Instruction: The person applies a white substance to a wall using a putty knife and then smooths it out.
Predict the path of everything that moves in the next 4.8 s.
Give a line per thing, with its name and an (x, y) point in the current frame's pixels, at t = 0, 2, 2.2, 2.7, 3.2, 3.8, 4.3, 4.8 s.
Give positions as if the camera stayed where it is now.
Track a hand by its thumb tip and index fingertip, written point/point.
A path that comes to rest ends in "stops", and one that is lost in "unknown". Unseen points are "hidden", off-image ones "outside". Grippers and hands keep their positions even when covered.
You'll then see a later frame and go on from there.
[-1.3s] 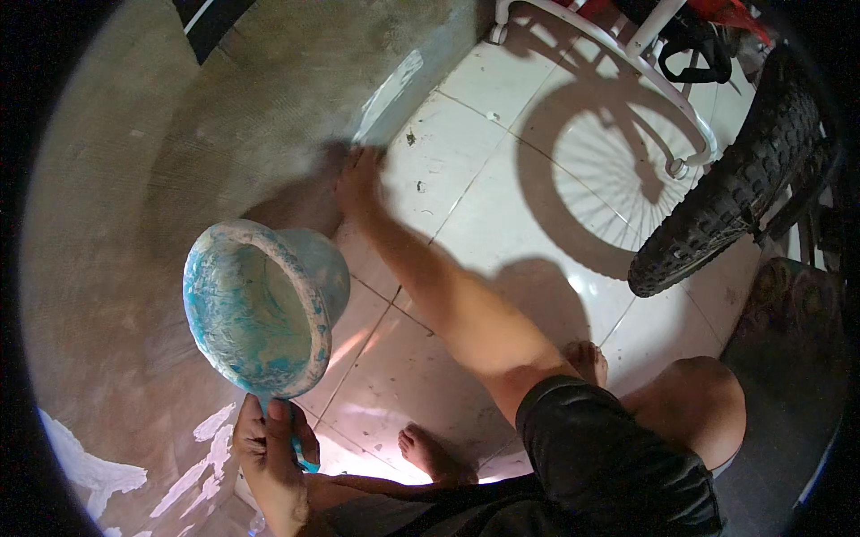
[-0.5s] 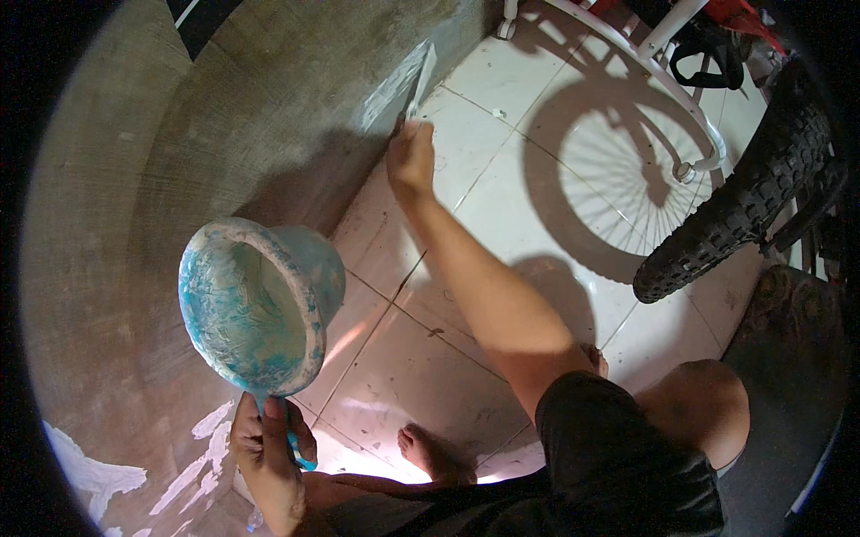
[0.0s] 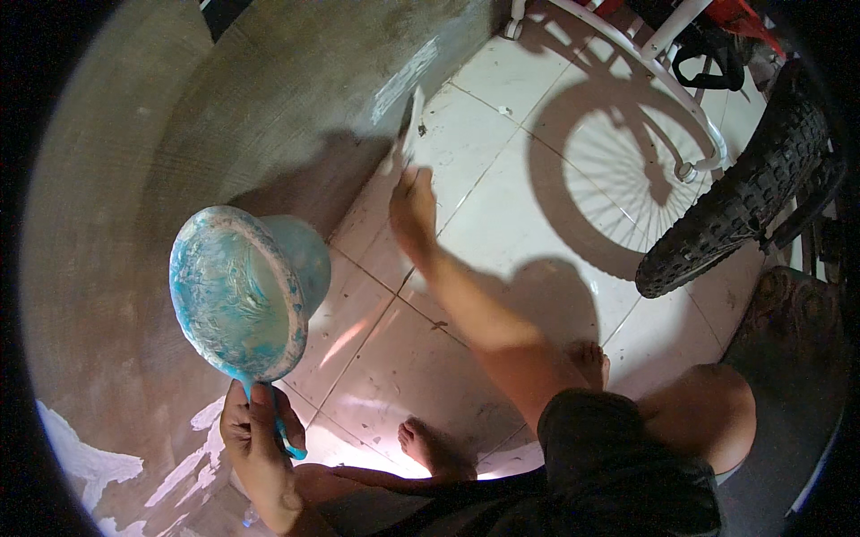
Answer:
blue plastic dipper with handle: (246, 293) (213, 328) (221, 329) (231, 323) (256, 299) (275, 278) (289, 267) (272, 289)
putty knife: (410, 142) (332, 199) (371, 189) (345, 221) (374, 142) (381, 131) (397, 125) (405, 110)
left hand: (255, 382)/(275, 383) (224, 419)/(245, 407) (230, 417)/(250, 407) (242, 413)/(261, 407) (258, 393)/(279, 393) (277, 365)/(294, 363) (289, 357)/(305, 354) (278, 378)/(295, 369)
right hand: (402, 170)/(402, 183) (316, 238)/(340, 206) (343, 222)/(373, 196) (334, 254)/(353, 223) (360, 168)/(389, 139) (366, 162)/(391, 134) (380, 155)/(399, 134) (380, 137)/(406, 118)

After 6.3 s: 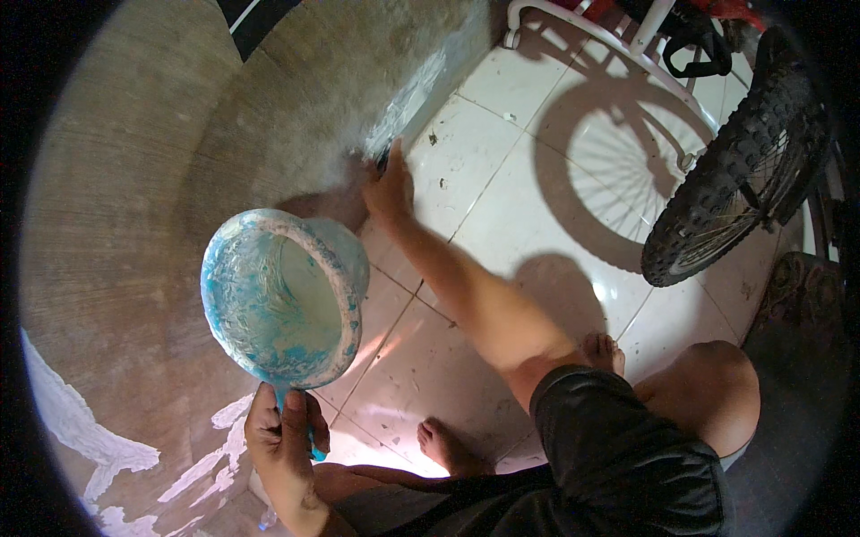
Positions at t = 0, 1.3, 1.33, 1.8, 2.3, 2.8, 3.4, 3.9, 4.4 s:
blue plastic dipper with handle: (284, 298) (251, 321) (252, 320) (251, 323) (273, 313) (274, 316) (292, 331) (281, 333) (274, 338)
putty knife: (390, 137) (354, 218) (363, 214) (339, 239) (410, 196) outside (286, 336) (275, 382) (287, 298)
left hand: (290, 388)/(304, 378) (267, 406)/(285, 407) (267, 405)/(287, 411) (266, 409)/(286, 416) (286, 406)/(296, 406) (290, 395)/(298, 398) (309, 409)/(312, 402) (307, 411)/(308, 404) (296, 411)/(303, 407)
right hand: (369, 165)/(398, 143) (346, 256)/(364, 223) (352, 245)/(372, 213) (332, 282)/(348, 247) (397, 214)/(402, 197) (551, 14)/outside (315, 338)/(320, 318) (296, 389)/(295, 373) (306, 241)/(327, 243)

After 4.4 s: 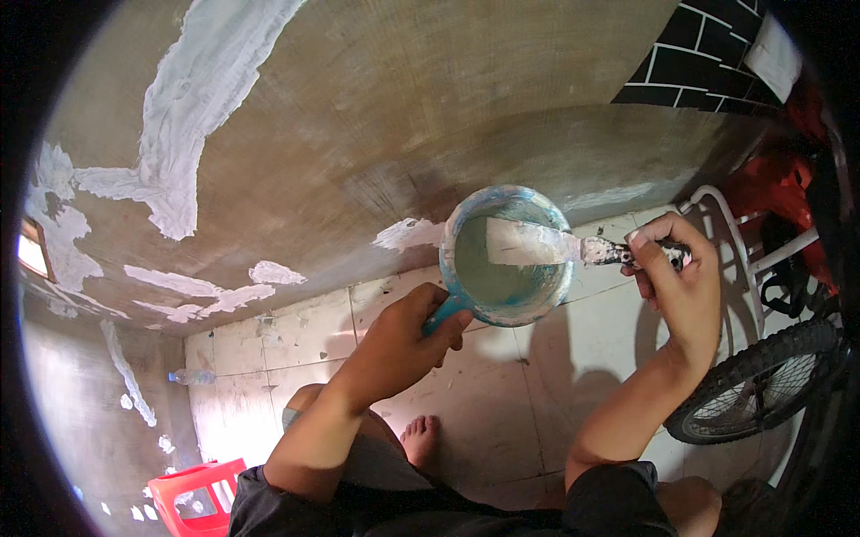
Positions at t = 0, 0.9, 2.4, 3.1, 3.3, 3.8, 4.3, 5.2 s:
blue plastic dipper with handle: (505, 258) (516, 263) (506, 272) (517, 272) (496, 249) (494, 248) (503, 251) (484, 233)
putty knife: (575, 248) (681, 246) (638, 197) (621, 211) (580, 212) (617, 204) (641, 213) (539, 220)
left hand: (470, 316)/(454, 319) (472, 315)/(456, 321) (468, 315)/(460, 320) (471, 311)/(462, 319) (459, 300)/(454, 309) (449, 297)/(457, 297) (453, 294)/(462, 299) (431, 282)/(443, 296)
right hand: (633, 239)/(634, 248) (674, 261)/(667, 254) (616, 203)/(630, 203) (593, 212)/(606, 210) (558, 222)/(578, 218) (592, 210)/(606, 210) (613, 213)/(624, 216) (513, 224)/(535, 219)

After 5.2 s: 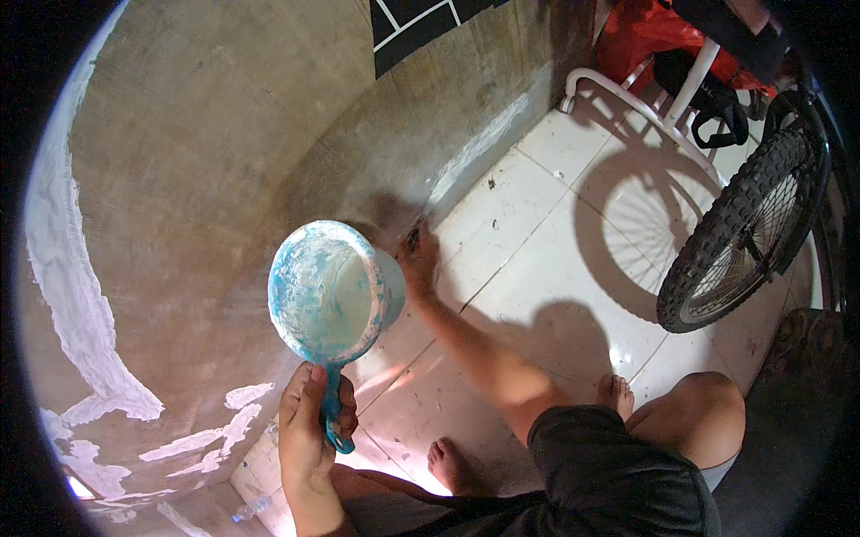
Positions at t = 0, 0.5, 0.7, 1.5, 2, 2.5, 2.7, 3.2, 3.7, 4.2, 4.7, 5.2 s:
blue plastic dipper with handle: (333, 293) (332, 301) (330, 302) (359, 286) (355, 289) (354, 298) (351, 300) (367, 307) (366, 308) (361, 305) (351, 301) (352, 303)
putty knife: (422, 215) (455, 198) (481, 163) (476, 160) (451, 172) (511, 83) (425, 190) (375, 299) (372, 311) (379, 281) (401, 257) (515, 140)
left hand: (311, 367)/(336, 367) (312, 373)/(334, 375) (315, 370)/(337, 373) (332, 360)/(352, 365) (331, 356)/(352, 369) (348, 366)/(348, 376) (347, 367)/(343, 373) (361, 373)/(348, 376) (361, 375)/(349, 376) (357, 371)/(347, 373) (350, 363)/(345, 376) (349, 367)/(346, 382)
right hand: (400, 236)/(419, 216) (426, 215)/(446, 206) (453, 179)/(476, 170) (450, 178)/(468, 167) (429, 200)/(446, 181) (539, 151)/(540, 125) (546, 198)/(547, 187) (393, 301)/(399, 285) (372, 320)/(378, 305) (387, 243)/(407, 254) (438, 188)/(445, 211) (561, 147)/(554, 166)

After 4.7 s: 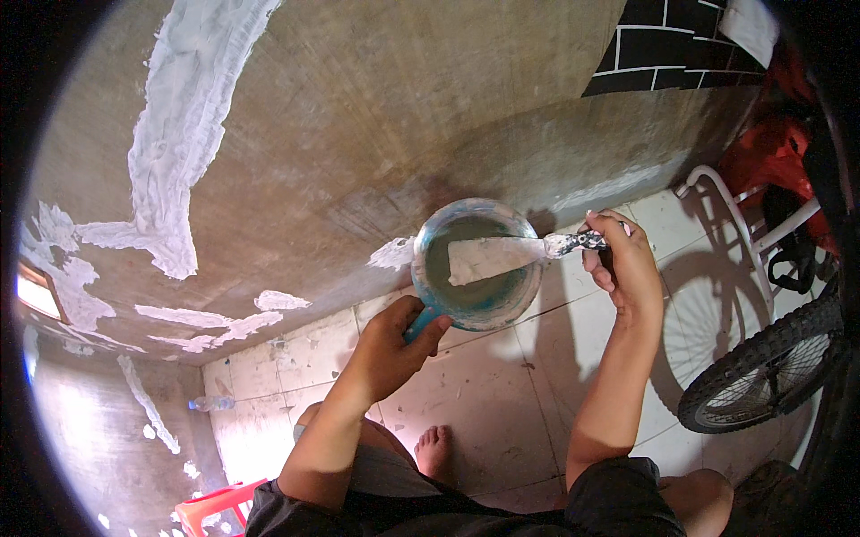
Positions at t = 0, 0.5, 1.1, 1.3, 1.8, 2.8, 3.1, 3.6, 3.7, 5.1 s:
putty knife: (535, 250) (651, 203) (652, 210) (646, 201) (621, 179) (605, 186) (615, 182) (613, 177) (588, 184) (622, 172)
right hand: (595, 211)/(590, 232) (681, 228)/(670, 240) (657, 231)/(648, 226) (638, 214)/(642, 212) (588, 187)/(622, 182) (571, 194)/(601, 196) (580, 191)/(605, 189) (580, 186)/(601, 185) (564, 198)/(592, 193) (586, 189)/(600, 184)

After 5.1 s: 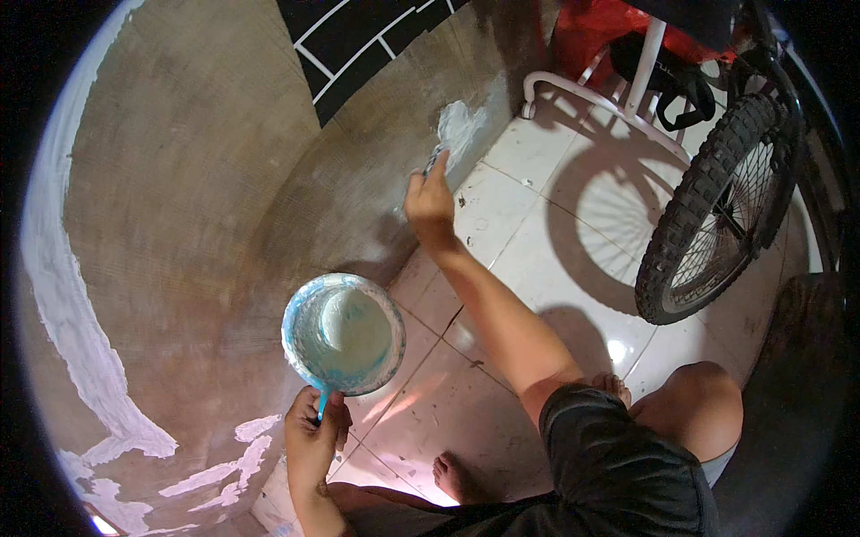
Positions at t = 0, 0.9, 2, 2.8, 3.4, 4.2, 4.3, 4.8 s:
putty knife: (439, 145) (431, 177) (426, 188) (436, 173) (433, 161) (430, 153) (424, 175) (438, 162)
right hand: (415, 186)/(427, 170) (412, 209)/(439, 186) (411, 218)/(431, 197) (418, 205)/(444, 179) (406, 191)/(437, 169) (416, 180)/(440, 160) (406, 209)/(428, 182) (423, 189)/(445, 168)

